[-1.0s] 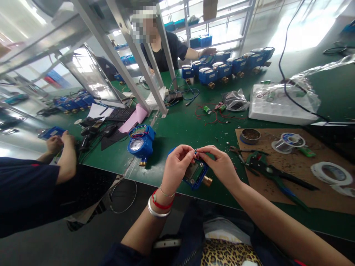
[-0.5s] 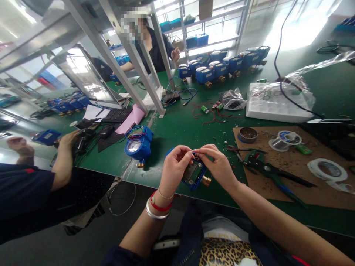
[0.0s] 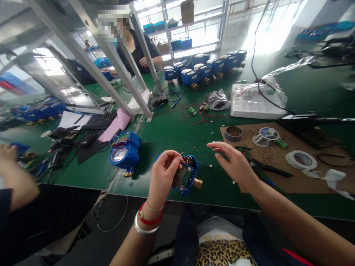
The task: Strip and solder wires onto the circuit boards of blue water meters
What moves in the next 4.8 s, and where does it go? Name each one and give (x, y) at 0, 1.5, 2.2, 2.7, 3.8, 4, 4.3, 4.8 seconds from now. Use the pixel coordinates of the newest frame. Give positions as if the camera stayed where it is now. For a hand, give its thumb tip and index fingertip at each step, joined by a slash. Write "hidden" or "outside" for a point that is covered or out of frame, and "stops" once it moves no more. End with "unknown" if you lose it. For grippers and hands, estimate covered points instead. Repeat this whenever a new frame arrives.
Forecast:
small piece of heat-shrink tubing: hidden hidden (209, 123) (183, 151) (182, 154) (181, 155) (178, 154) hidden
left hand: (181, 157)/(181, 158) (179, 158)/(181, 161) (180, 159)/(181, 160) (180, 158)/(181, 159) (180, 158)/(181, 160) (180, 158)/(181, 160) (180, 159)/(181, 156) (177, 162)/(173, 150)
right hand: (217, 155)/(209, 146) (211, 104)/(213, 101) (211, 123)/(211, 126) (191, 152)/(183, 153) (190, 153)/(183, 155) (189, 154)/(183, 156) (186, 153)/(179, 157) (183, 155)/(180, 151)

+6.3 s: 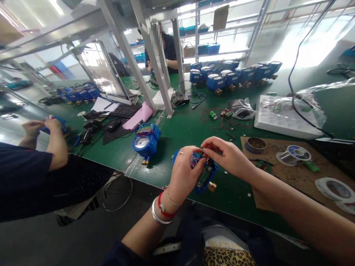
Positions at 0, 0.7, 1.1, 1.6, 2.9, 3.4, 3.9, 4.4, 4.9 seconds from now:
round tin of brown flux: (256, 145) (256, 145) (256, 145) (256, 144) (232, 142) (258, 147) stops
left hand: (204, 158)/(203, 153) (205, 156)/(206, 157) (204, 156)/(205, 160) (203, 156)/(203, 155) (203, 157)/(204, 160) (205, 160)/(206, 164) (207, 167)/(209, 170) (208, 156)/(210, 156) (206, 158)/(204, 162)
right hand: (204, 151)/(202, 150) (205, 153)/(208, 156) (251, 140)/(254, 131) (250, 147)/(263, 133) (227, 150)/(233, 122) (233, 149)/(232, 138) (213, 164)/(203, 162) (217, 168)/(207, 170) (209, 170)/(208, 171)

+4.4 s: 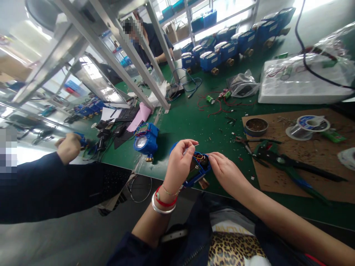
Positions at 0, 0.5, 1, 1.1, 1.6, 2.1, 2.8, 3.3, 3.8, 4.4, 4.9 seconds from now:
left hand: (194, 147)/(198, 146) (191, 149)/(191, 153) (189, 152)/(190, 155) (189, 151)/(190, 155) (194, 154)/(194, 157) (198, 154)/(195, 156) (199, 151)/(199, 156) (190, 151)/(191, 149) (194, 151)/(195, 153) (193, 147)/(193, 150) (195, 146)/(191, 148)
right hand: (209, 156)/(202, 159) (200, 160)/(199, 161) (199, 154)/(199, 156) (198, 158)/(197, 155) (204, 159)/(202, 156) (198, 156)/(197, 158) (199, 155)/(197, 156) (202, 162)/(200, 151) (203, 160)/(198, 154) (217, 153)/(211, 143) outside

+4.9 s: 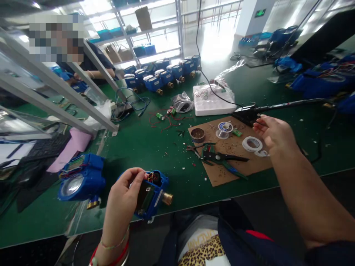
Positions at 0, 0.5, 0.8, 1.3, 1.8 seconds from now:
blue water meter with open circuit compartment: (149, 194) (148, 193) (145, 194) (139, 198) (138, 201)
round tin of brown flux: (197, 135) (197, 135) (197, 135) (159, 157) (132, 178)
left hand: (145, 171)/(144, 172) (145, 171)/(144, 172) (140, 173)/(141, 174) (136, 176)/(139, 176) (137, 179)/(138, 180)
right hand: (262, 115)/(264, 117) (234, 124)/(239, 116) (195, 143)/(198, 124) (161, 167)/(147, 138) (145, 184)/(108, 163)

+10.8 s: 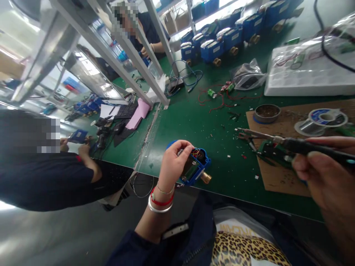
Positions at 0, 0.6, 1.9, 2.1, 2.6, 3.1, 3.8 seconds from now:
black soldering iron: (305, 146) (272, 155) (274, 155) (274, 155) (277, 155) (281, 156) (216, 151)
right hand: (295, 151)/(295, 144) (244, 151)/(241, 149) (240, 150)/(237, 150) (241, 150)/(237, 150) (244, 151)/(240, 149) (254, 150)/(251, 147) (204, 153)/(200, 137)

